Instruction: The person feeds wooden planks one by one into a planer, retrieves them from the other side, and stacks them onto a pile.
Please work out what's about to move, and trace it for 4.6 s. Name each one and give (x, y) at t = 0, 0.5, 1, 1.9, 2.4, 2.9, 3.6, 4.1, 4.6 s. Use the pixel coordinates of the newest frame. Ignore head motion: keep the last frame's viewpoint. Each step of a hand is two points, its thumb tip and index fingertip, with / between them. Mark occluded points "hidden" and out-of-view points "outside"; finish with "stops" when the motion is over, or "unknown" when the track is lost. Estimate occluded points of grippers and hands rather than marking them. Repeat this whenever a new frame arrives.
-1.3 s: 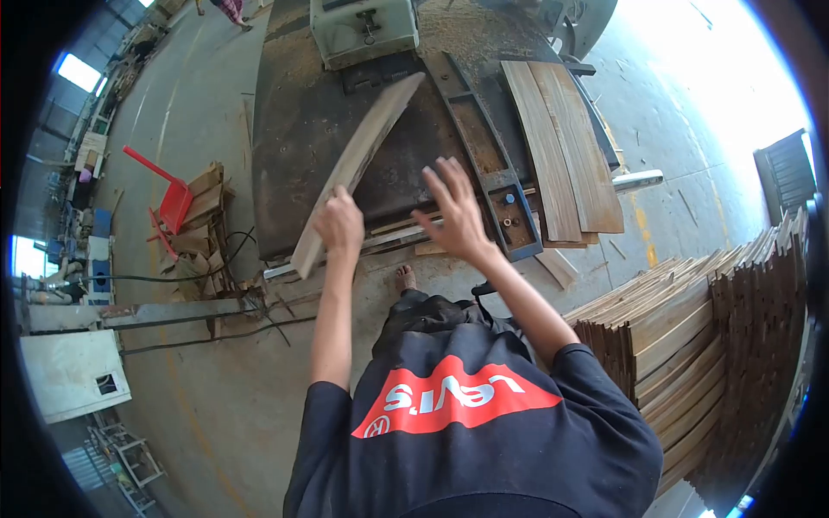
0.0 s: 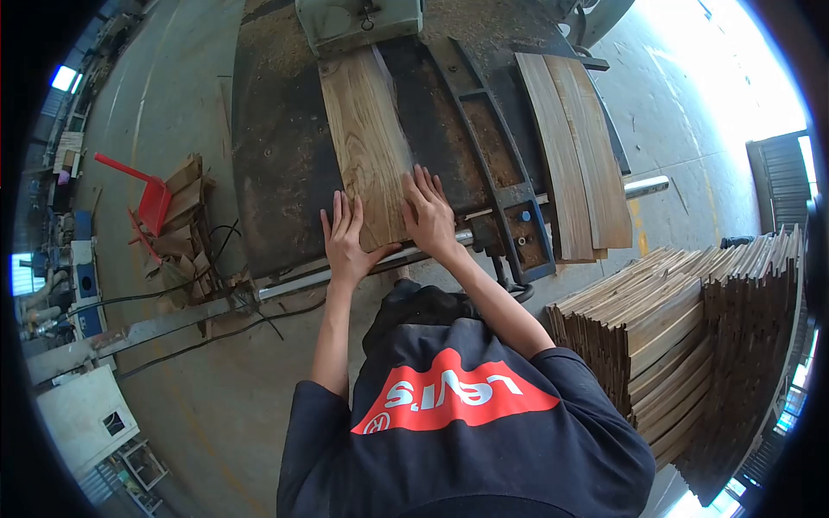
wide grained wooden plank: (367, 145) (343, 89) (359, 78) (364, 80) hidden hidden hidden hidden hidden
narrow wooden plank: (557, 153) (557, 153) (557, 153) (485, 192) (390, 174) (375, 135) (369, 84) (378, 77) (385, 73)
left hand: (397, 245)/(357, 195) (374, 192)/(341, 144) (363, 146)/(324, 108) (510, 335)/(470, 256) (433, 274)/(394, 226) (407, 234)/(382, 189) (396, 169)/(372, 123) (397, 129)/(355, 95) (416, 184)/(388, 150)
right hand: (405, 200)/(409, 172) (386, 143)/(390, 119) (396, 113)/(407, 81) (509, 236)/(511, 201) (420, 222)/(424, 189) (402, 193)/(406, 165) (387, 119)/(393, 102) (559, 165)/(604, 147) (574, 214)/(626, 199)

